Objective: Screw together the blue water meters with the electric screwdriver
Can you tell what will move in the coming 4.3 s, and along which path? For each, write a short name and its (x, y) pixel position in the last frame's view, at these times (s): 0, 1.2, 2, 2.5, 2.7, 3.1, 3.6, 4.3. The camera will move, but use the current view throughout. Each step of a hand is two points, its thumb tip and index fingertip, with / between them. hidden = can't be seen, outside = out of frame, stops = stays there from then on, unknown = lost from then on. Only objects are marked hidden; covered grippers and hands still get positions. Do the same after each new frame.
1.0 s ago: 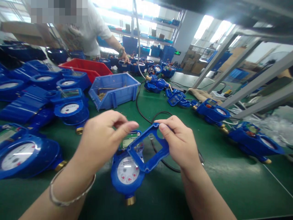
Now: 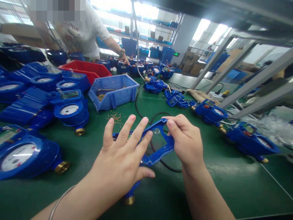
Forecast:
blue water meter: (131, 191) (131, 191) (129, 163) stops
blue meter cover with window: (157, 142) (145, 142) (122, 139) (123, 141) (123, 141) (122, 141) (124, 141) (125, 141)
left hand: (154, 171)/(150, 136) (122, 173)/(125, 157) (102, 131)/(120, 133) (102, 132)/(121, 133) (99, 131)/(120, 133) (112, 149)/(119, 134) (121, 156)/(120, 134) (121, 145)/(121, 134)
right hand: (166, 119)/(159, 118) (147, 167)/(141, 123) (124, 152)/(119, 130) (125, 152)/(119, 131) (127, 153)/(120, 132) (127, 153)/(120, 134) (126, 154)/(122, 135) (137, 122)/(133, 125)

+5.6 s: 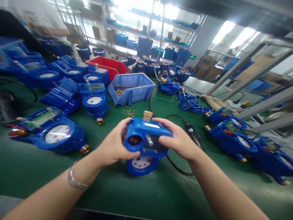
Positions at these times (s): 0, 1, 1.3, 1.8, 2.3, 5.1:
blue water meter: (144, 149) (143, 148) (142, 148) (138, 145) (138, 144) (132, 133)
left hand: (142, 154)/(137, 120) (138, 146)/(143, 146) (136, 149)/(143, 146) (134, 145)/(142, 144) (133, 145)/(140, 143) (127, 133)/(128, 136)
right hand: (153, 139)/(151, 120) (151, 175)/(149, 161) (162, 159)/(155, 160) (142, 148)/(141, 149) (144, 145)/(141, 144) (150, 122)/(148, 122)

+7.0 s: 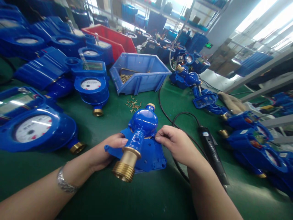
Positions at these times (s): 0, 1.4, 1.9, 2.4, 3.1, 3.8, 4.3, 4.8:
blue water meter: (141, 142) (142, 143) (146, 151) (143, 143) (142, 144) (143, 146) (143, 152) (144, 151)
black corded electric screwdriver: (214, 156) (214, 156) (214, 156) (214, 156) (214, 156) (214, 156) (216, 148) (276, 157)
left hand: (131, 141)/(141, 139) (134, 142)/(141, 142) (134, 147)/(144, 146) (135, 142)/(140, 147) (136, 143)/(141, 147) (136, 145)/(139, 148) (136, 150)/(141, 153) (137, 147)/(144, 149)
right hand: (156, 137)/(157, 142) (170, 130)/(175, 126) (143, 100)/(144, 102) (167, 161)/(167, 160) (142, 172)/(138, 167) (207, 151)/(205, 144) (211, 145)/(219, 138) (285, 133)/outside

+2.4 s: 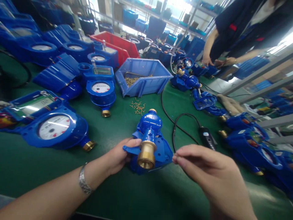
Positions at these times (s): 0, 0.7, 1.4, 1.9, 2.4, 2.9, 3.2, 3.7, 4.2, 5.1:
blue water meter: (150, 142) (149, 142) (150, 144) (150, 150) (151, 149) (152, 148) (153, 149) (154, 152) (152, 151) (154, 154)
black corded electric screwdriver: (209, 142) (209, 142) (209, 142) (218, 147) (264, 142) (229, 111) (211, 110) (212, 117) hidden hidden
left hand: (143, 141)/(147, 145) (144, 141)/(148, 146) (144, 143)/(146, 147) (144, 147)/(148, 151) (145, 145)/(151, 147) (145, 144)/(149, 145) (148, 147)/(150, 147) (150, 149)/(150, 144) (147, 149)/(149, 147) (152, 151)/(150, 145)
right hand: (174, 155)/(174, 154) (151, 166)/(147, 162) (208, 149)/(206, 142) (211, 144)/(218, 137) (270, 130)/(283, 110) (204, 116)/(221, 97) (182, 121)/(192, 111) (184, 124)/(195, 116) (242, 126)/(270, 110) (209, 161)/(222, 148)

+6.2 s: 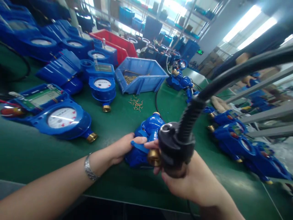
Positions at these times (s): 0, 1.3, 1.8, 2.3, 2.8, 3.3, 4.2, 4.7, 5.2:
blue water meter: (147, 141) (147, 140) (148, 137) (149, 139) (150, 140) (150, 140) (150, 140) (150, 140) (154, 145)
black corded electric screwdriver: (175, 150) (195, 125) (185, 130) (198, 127) (216, 126) (215, 131) (198, 132) (197, 133) (213, 132)
left hand: (149, 139)/(153, 142) (149, 143)/(146, 136) (147, 142)/(143, 136) unknown
right hand: (160, 172)/(153, 151) (173, 131)/(187, 109) (167, 132)/(177, 117) (168, 136)/(179, 114) (171, 138)/(180, 116) (176, 139)/(186, 115) (171, 139)/(183, 114) (172, 138)/(184, 112) (232, 119)/(233, 109)

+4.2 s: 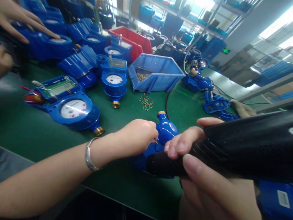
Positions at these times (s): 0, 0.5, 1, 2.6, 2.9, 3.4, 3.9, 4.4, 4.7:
blue water meter: (158, 144) (158, 144) (161, 151) (162, 152) (165, 148) (174, 154) (170, 156) (166, 154) (162, 153)
black corded electric screwdriver: (229, 150) (226, 151) (247, 151) (258, 125) (225, 135) (211, 140) (241, 162) stops
left hand: (153, 139)/(152, 145) (151, 138)/(148, 147) (153, 148)/(144, 123) (153, 145)/(147, 136) (159, 151)/(152, 142) (170, 149)/(169, 131) (199, 163)/(190, 149) (195, 169)/(192, 147) (202, 179)/(182, 150)
right hand: (184, 151)/(204, 122) (186, 151)/(208, 119) (291, 139)/outside (212, 119)/(236, 93) unknown

